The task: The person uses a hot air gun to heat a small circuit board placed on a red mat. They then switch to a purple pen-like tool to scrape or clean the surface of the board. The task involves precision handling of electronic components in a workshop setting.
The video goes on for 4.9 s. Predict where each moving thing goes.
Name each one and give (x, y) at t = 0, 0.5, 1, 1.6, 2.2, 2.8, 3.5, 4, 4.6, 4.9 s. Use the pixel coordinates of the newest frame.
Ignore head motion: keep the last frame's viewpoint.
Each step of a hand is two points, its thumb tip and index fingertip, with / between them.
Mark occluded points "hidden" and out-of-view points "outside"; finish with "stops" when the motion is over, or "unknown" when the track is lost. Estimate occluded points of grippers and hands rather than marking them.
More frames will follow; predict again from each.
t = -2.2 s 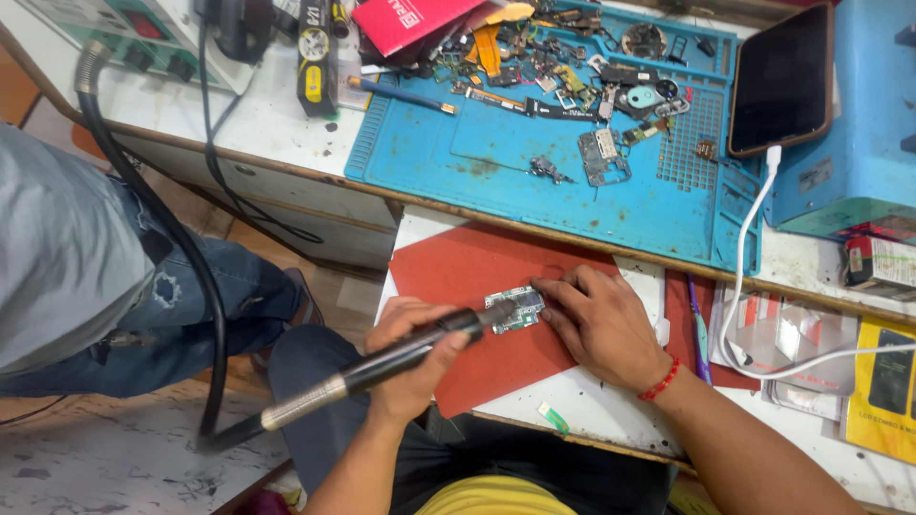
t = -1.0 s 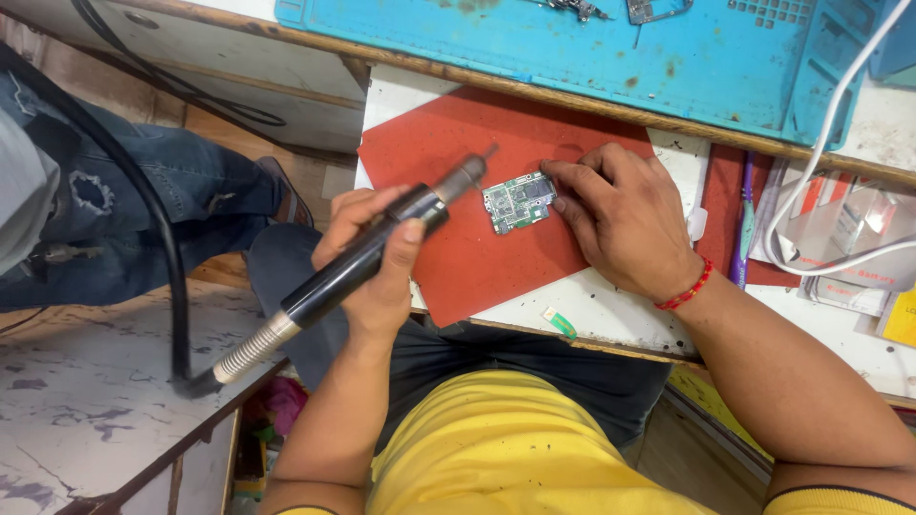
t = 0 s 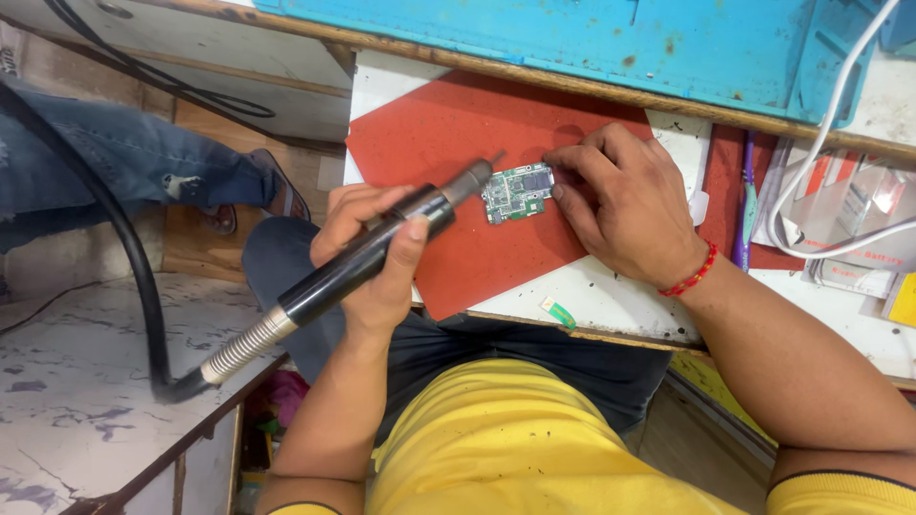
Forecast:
black hot air gun: (365, 257) (370, 253) (400, 278) (287, 124) outside hidden hidden hidden hidden hidden
purple toothbrush: (747, 203) (747, 203) (747, 203) (747, 203) (747, 203) (742, 201) (562, 212) (543, 202) (535, 188) (553, 171)
small green circuit board: (518, 193) (518, 193) (518, 193) (518, 193) (518, 193) (518, 193) (516, 170) stops
left hand: (433, 225)/(411, 201) (442, 227)/(418, 196) (477, 261)/(442, 213) (213, 163)/(226, 130) outside (449, 132)/(418, 111) (510, 201)/(491, 154) stops
right hand: (545, 178)/(538, 150) (523, 213)/(517, 144) (496, 249)/(509, 162) (559, 226)/(626, 177) (702, 250)/(758, 226) (728, 235)/(754, 201) (572, 240)/(575, 199) (560, 232)/(540, 182) (567, 222)/(534, 157) (570, 211)/(547, 151)

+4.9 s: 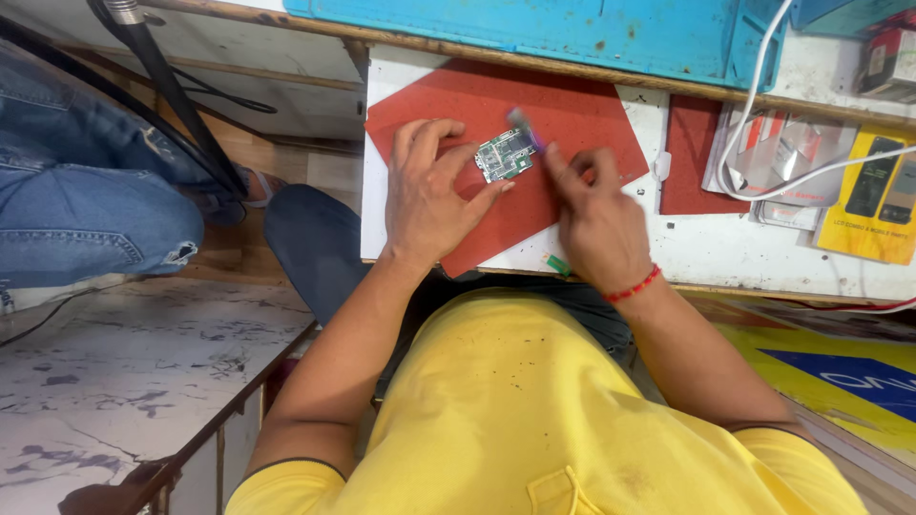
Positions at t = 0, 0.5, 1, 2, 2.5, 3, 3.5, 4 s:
purple toothbrush: (545, 154) (548, 174) (527, 200) (530, 189) (534, 172) (544, 155) (509, 167) (560, 176)
left hand: (504, 187)/(479, 149) (502, 192)/(483, 148) (500, 193)/(480, 149) (503, 183)/(485, 142) (507, 186)/(486, 133) (498, 188)/(477, 136) (502, 195)/(476, 128) (499, 191)/(473, 127)
right hand: (561, 191)/(536, 138) (565, 209)/(530, 151) (556, 211)/(515, 161) (567, 219)/(531, 173) (567, 206)/(533, 170) (570, 202)/(532, 169) (548, 224)/(513, 175) (571, 217)/(545, 172)

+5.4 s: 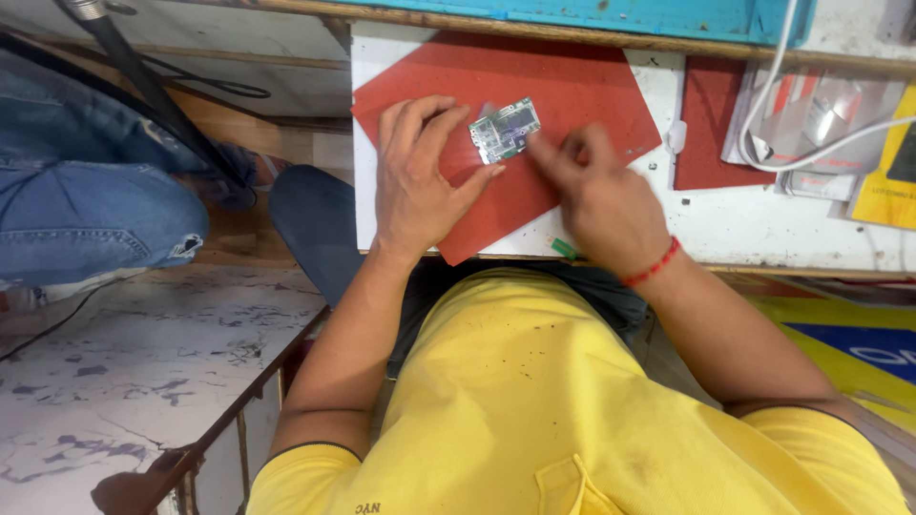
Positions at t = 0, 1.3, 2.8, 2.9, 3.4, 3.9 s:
purple toothbrush: (531, 140) (563, 146) (530, 171) (560, 133) (559, 135) (526, 168)
left hand: (510, 165)/(478, 96) (519, 165)/(487, 125) (515, 163)/(484, 126) (514, 166)/(483, 129) (515, 166)/(482, 127) (520, 164)/(487, 121)
right hand: (574, 192)/(530, 150) (592, 199)/(561, 148) (579, 206)/(547, 154) (581, 195)/(554, 141) (591, 194)/(557, 143) (575, 200)/(538, 154)

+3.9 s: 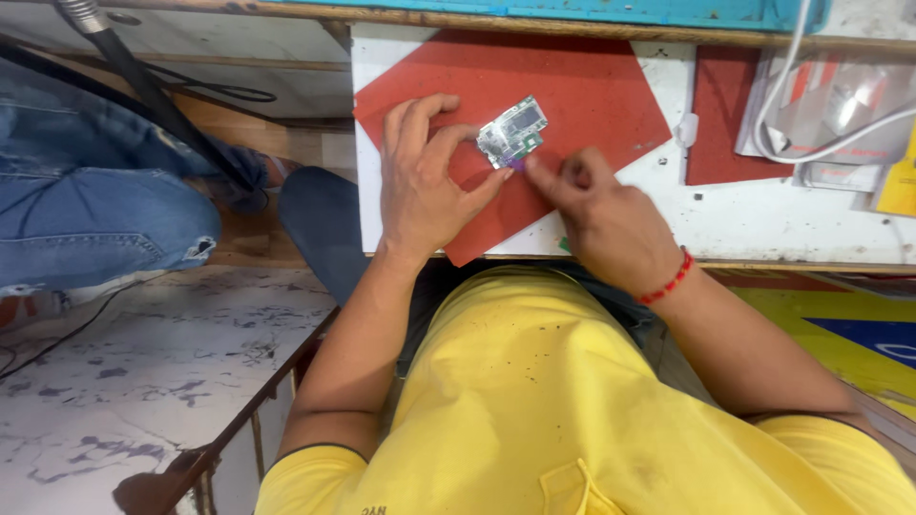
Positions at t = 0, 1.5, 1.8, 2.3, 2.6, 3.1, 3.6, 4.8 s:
purple toothbrush: (525, 166) (520, 151) (526, 178) (537, 181) (560, 143) (556, 145) (559, 127) (540, 155)
right hand: (576, 197)/(537, 152) (575, 209)/(532, 160) (580, 213)/(544, 165) (584, 206)/(546, 157) (592, 195)/(561, 144) (582, 194)/(554, 147) (588, 193)/(555, 144) (578, 199)/(539, 154)

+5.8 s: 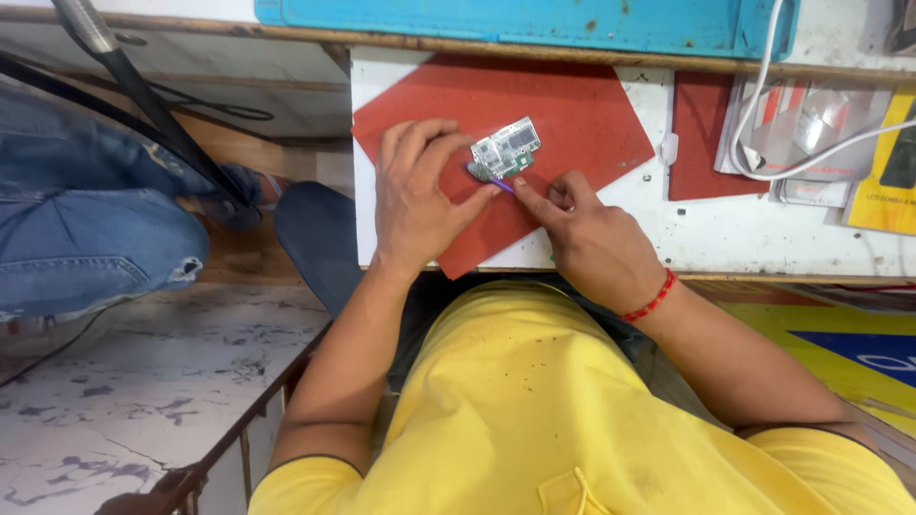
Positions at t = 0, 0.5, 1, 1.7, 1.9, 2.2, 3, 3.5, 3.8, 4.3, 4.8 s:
purple toothbrush: (514, 192) (510, 177) (520, 186) (519, 185) (522, 179) (520, 181) (526, 164) (530, 187) (546, 166) (555, 150) (550, 147)
right hand: (565, 216)/(530, 171) (550, 208)/(520, 162) (570, 205)/(536, 164) (570, 202)/(533, 162) (565, 204)/(528, 158) (567, 204)/(531, 161) (567, 200)/(532, 160) (580, 204)/(542, 162) (577, 193)/(545, 153) stops

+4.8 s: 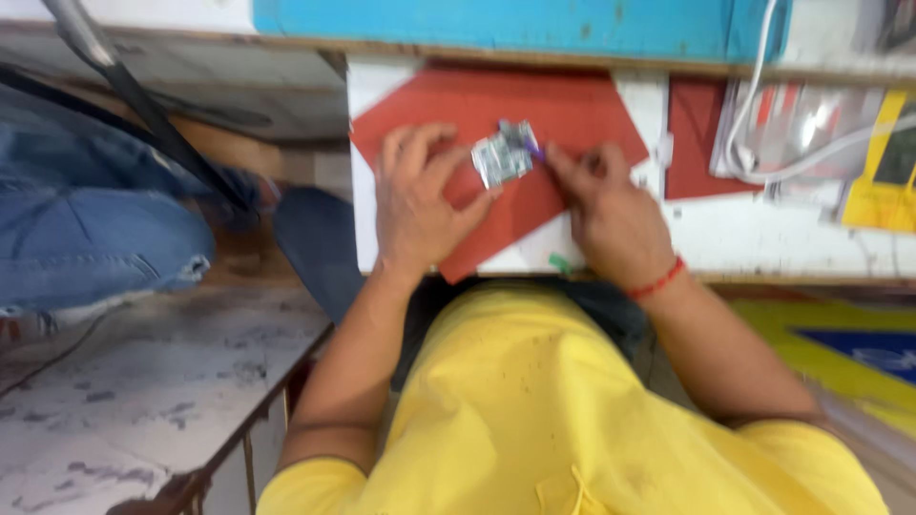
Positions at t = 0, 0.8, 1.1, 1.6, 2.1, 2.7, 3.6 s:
purple toothbrush: (544, 157) (518, 185) (510, 191) (512, 183) (515, 187) (533, 148) (558, 162)
right hand: (575, 208)/(544, 162) (559, 219)/(523, 174) (563, 220)/(522, 175) (568, 216)/(522, 170) (567, 215)/(528, 173) (564, 201)/(529, 155) (585, 209)/(552, 160)

